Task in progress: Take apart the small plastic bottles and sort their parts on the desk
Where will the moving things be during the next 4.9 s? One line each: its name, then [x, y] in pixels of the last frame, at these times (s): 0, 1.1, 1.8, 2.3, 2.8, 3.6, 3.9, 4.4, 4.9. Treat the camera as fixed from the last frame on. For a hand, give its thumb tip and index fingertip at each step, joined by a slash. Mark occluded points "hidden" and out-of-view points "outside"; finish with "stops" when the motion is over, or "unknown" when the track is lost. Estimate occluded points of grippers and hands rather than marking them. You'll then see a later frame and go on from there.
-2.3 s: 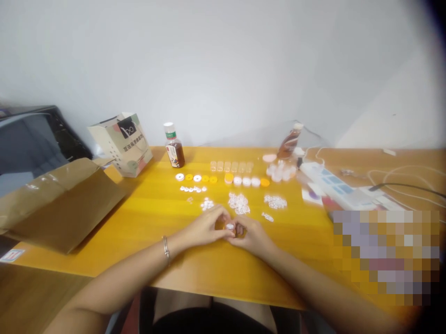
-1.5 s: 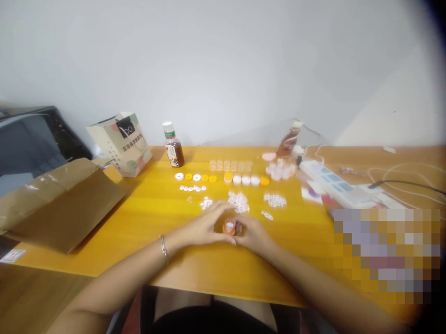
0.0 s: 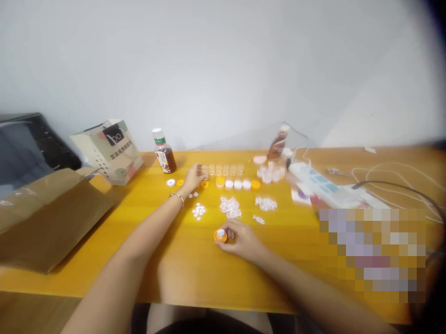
translucent round bottle insert: [221, 233] [216, 219] [224, 212] [224, 210] [225, 214] [226, 211] [226, 212] [227, 212] [236, 205]
left hand: [207, 176]/[203, 167] [217, 225]/[215, 221] [224, 218]/[228, 207] [219, 215]/[226, 205] [219, 219]/[227, 209] [218, 216]/[221, 207] [217, 215]/[220, 206] [220, 217]/[221, 208] [213, 212]/[214, 203]
right hand: [220, 241]/[222, 236] [221, 245]/[222, 239] [224, 212]/[219, 213] [226, 207]/[223, 208] [226, 212]/[223, 215] [231, 205]/[228, 205] [232, 213]/[228, 206] [231, 215]/[227, 218] [237, 204]/[236, 207]

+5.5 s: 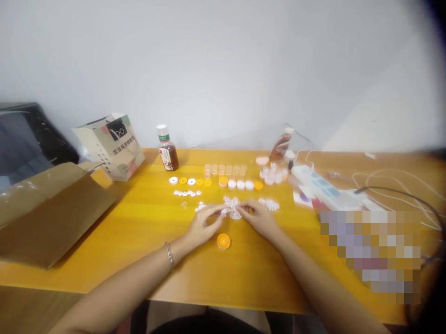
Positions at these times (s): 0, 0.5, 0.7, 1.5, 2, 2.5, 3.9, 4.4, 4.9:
white ring-shaped bottle insert: [224, 212] [229, 215] [230, 217] [230, 218] [232, 217] [235, 209] hidden hidden hidden
small white plastic plug: hidden hidden hidden [225, 217] [223, 215] [221, 211] [276, 199] [276, 202] hidden
left hand: [223, 216]/[229, 208] [228, 218]/[228, 218] [228, 217]/[229, 225] [228, 215]/[228, 224] [226, 216]/[225, 225] [220, 211]/[220, 219] [226, 231]/[227, 226] [227, 238]/[227, 228] [227, 256]/[227, 235]
right hand: [237, 208]/[236, 210] [233, 215]/[231, 218] [232, 215]/[232, 219] [234, 225]/[232, 215] [241, 218]/[235, 223] [236, 209]/[234, 212] [277, 198]/[276, 197] [278, 203]/[278, 204] [261, 221]/[266, 217]

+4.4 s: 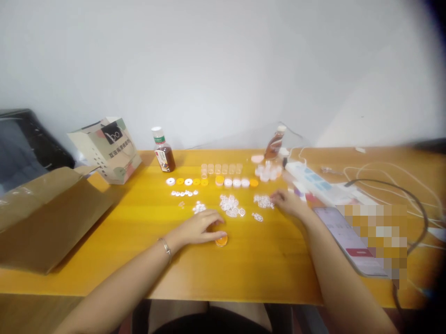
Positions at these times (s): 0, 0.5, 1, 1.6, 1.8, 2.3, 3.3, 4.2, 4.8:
orange round cap: [221, 239] [220, 239] [221, 238] [223, 234] [235, 205] [229, 179] stops
left hand: [224, 235]/[224, 226] [224, 252]/[224, 232] [219, 249]/[222, 235] [224, 245]/[222, 233] [221, 245]/[223, 233] [221, 246]/[224, 232] [222, 244]/[224, 232] [220, 237]/[220, 235] [203, 213]/[202, 217]
right hand: [273, 199]/[273, 200] [257, 217]/[261, 213] [248, 214]/[255, 213] [226, 240]/[230, 235] [235, 211]/[237, 208] [230, 183]/[235, 183] [224, 247]/[226, 231] [228, 243]/[226, 236] [226, 241]/[226, 234]

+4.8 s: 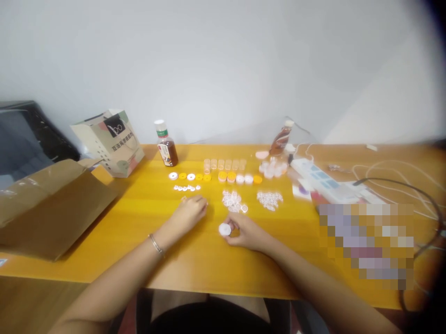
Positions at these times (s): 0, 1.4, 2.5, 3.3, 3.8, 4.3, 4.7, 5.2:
left hand: [205, 208]/[204, 212] [225, 229]/[225, 228] [228, 228]/[226, 227] [203, 203]/[200, 206] [223, 225]/[224, 224] [221, 226]/[222, 226] [223, 227]/[223, 225] [223, 220]/[222, 221]

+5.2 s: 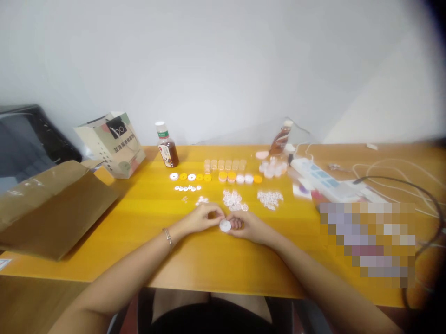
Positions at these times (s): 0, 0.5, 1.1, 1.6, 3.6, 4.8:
white disc with center hole: [225, 225] [225, 226] [227, 222] [220, 205] [181, 177] [181, 177]
small white plastic disc: hidden hidden [225, 227] [225, 227] [223, 230] [201, 189]
small plastic bottle with white insert: hidden hidden hidden [275, 173] [276, 171] [222, 226]
clear plastic bottle cover: hidden hidden hidden hidden [276, 169] [224, 222]
left hand: [224, 219]/[223, 220] [187, 198]/[187, 200] [193, 196]/[193, 201] [212, 209]/[216, 208] [222, 227]/[224, 230] [214, 223]/[215, 213]
right hand: [228, 231]/[226, 227] [229, 232]/[228, 227] [228, 228]/[227, 222] [230, 218]/[228, 206] [267, 172]/[273, 167] [224, 229]/[224, 222]

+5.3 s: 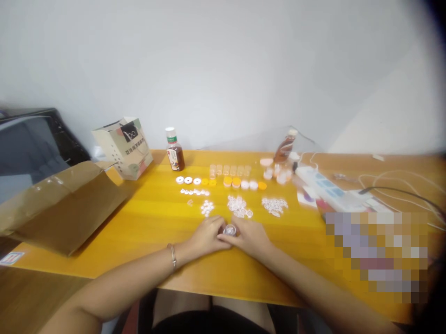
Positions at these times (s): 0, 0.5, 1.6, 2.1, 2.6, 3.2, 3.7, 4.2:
clear plastic bottle cover: [231, 228] [227, 230] [228, 231] [228, 232] [228, 232] [227, 233] [225, 169] [215, 171]
right hand: [222, 234]/[235, 231] [223, 237]/[227, 234] [229, 239]/[224, 232] [229, 239]/[222, 225] [228, 242]/[227, 234] [228, 239]/[227, 234] [226, 170]/[226, 167] [219, 173]/[221, 168]

